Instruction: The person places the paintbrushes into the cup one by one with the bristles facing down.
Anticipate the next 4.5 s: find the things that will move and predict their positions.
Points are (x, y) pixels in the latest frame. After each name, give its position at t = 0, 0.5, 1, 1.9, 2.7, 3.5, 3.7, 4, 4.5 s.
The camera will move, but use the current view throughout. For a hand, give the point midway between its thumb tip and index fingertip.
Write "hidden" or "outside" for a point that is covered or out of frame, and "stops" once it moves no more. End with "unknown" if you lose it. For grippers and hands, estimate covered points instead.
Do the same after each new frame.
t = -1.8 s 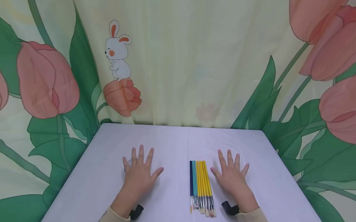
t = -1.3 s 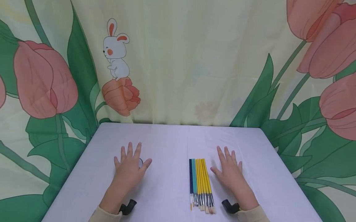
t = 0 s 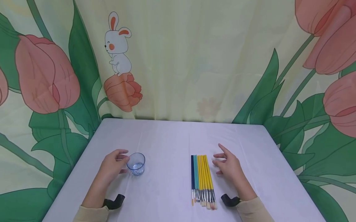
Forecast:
yellow paintbrush: (210, 181) (210, 181) (210, 181) (212, 179) (208, 169) (189, 149) (183, 146) (174, 145) (159, 144)
right hand: (218, 153) (214, 161) (212, 166) (211, 165) (210, 154) (193, 135) (187, 132) (177, 131) (162, 131)

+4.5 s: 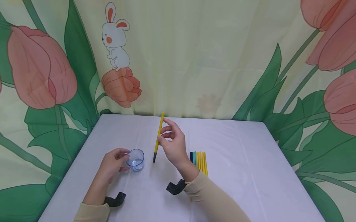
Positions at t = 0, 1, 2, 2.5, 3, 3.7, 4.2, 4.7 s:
yellow paintbrush: (158, 141) (135, 141) (131, 146) (127, 147) stops
right hand: (161, 127) (135, 130) (130, 137) (135, 137) (148, 139) (165, 143) (184, 147) (201, 150)

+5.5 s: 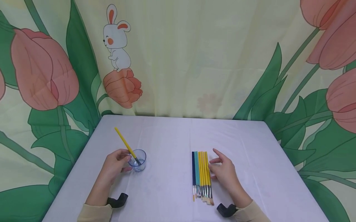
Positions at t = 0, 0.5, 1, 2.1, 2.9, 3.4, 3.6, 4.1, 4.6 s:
yellow paintbrush with reddish bristles: (209, 177) (209, 177) (209, 177) (210, 178) (209, 176) (201, 168) (199, 164) (190, 154) (176, 144)
right hand: (213, 157) (211, 163) (211, 165) (210, 166) (207, 163) (201, 155) (200, 151) (193, 141) (179, 133)

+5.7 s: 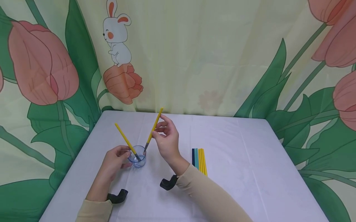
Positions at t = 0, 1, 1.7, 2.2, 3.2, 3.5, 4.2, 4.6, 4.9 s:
yellow paintbrush with reddish bristles: (152, 134) (143, 143) (130, 142) stops
right hand: (156, 123) (145, 133) (152, 137) (160, 139) (181, 142) (188, 142) (204, 143) (208, 146) (209, 149)

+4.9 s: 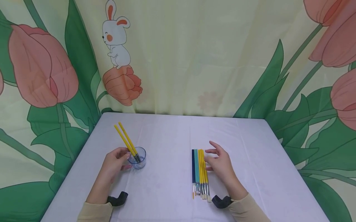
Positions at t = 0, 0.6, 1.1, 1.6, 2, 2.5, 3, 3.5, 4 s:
yellow paintbrush: (206, 175) (206, 175) (206, 175) (206, 175) (206, 175) (210, 174) (210, 173) (209, 168) (205, 162)
right hand: (209, 149) (211, 157) (209, 162) (209, 164) (209, 165) (208, 165) (208, 164) (207, 160) (204, 152)

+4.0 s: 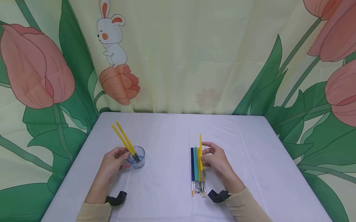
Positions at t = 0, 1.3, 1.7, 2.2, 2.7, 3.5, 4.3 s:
yellow paintbrush: (201, 162) (180, 149) (173, 144) (166, 137) (157, 133) (144, 139) (140, 142)
right hand: (203, 150) (183, 138) (177, 134) (170, 128) (162, 125) (146, 130) (141, 136)

